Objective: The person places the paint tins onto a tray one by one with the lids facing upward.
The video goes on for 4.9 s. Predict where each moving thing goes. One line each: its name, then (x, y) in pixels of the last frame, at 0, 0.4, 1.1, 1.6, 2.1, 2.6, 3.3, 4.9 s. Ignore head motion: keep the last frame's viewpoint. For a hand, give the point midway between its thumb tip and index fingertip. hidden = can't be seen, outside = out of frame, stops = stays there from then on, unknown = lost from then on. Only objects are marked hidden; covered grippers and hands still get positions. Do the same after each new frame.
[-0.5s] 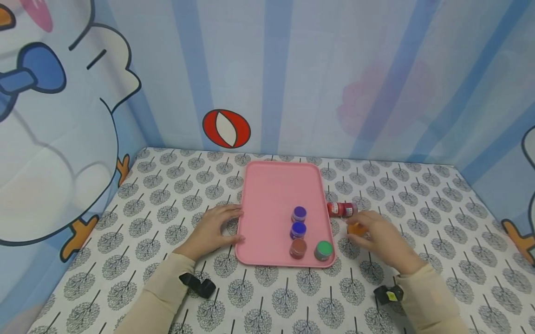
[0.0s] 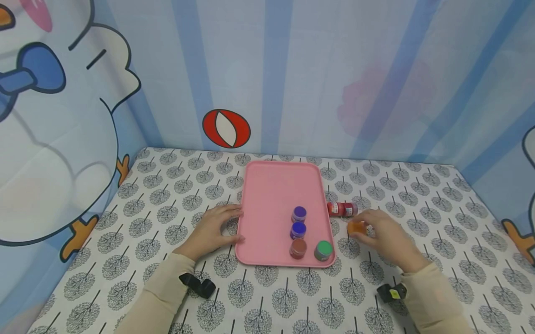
orange paint tin: (357, 228) (357, 228) (357, 228) (357, 228) (357, 229) (356, 229) (355, 227) (331, 229)
right hand: (344, 224) (347, 224) (350, 223) (351, 223) (351, 226) (350, 225) (348, 222) (324, 223)

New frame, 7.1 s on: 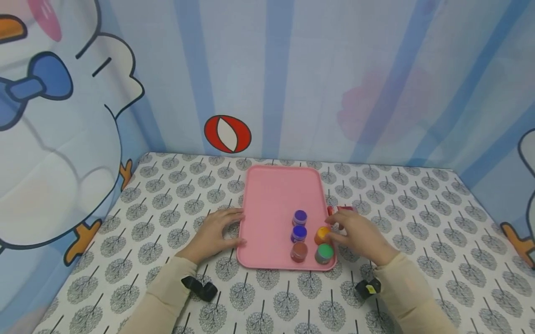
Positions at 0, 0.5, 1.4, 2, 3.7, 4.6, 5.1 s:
right hand: (320, 225) (327, 218) (340, 210) (345, 208) stops

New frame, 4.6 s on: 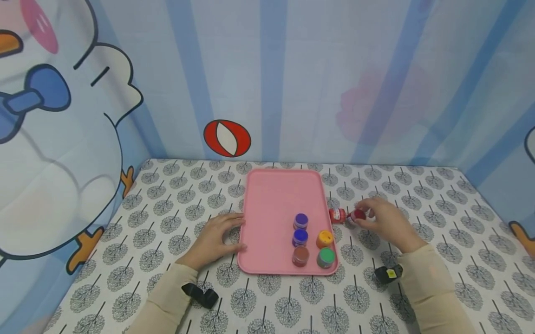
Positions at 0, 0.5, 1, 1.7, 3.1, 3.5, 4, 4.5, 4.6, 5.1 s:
dark red paint tin: (357, 217) (355, 217) (350, 216) (332, 218) (322, 223) stops
right hand: (348, 212) (346, 212) (341, 212) (324, 215) (315, 218) (316, 217) (318, 215) (323, 209) (325, 209) (331, 208)

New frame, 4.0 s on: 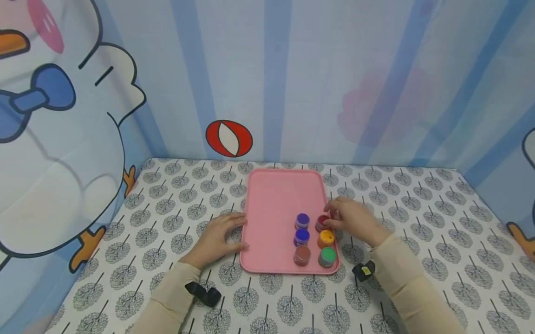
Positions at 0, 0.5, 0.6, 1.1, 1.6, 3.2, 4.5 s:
right hand: (319, 214) (324, 209) (326, 209) (332, 208) stops

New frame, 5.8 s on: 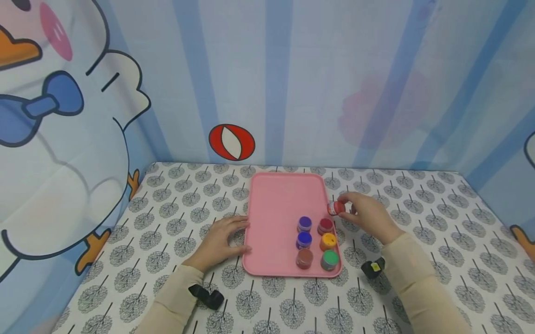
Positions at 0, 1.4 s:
bright red paint tin: (336, 208) (324, 211)
right hand: (332, 205) (317, 208)

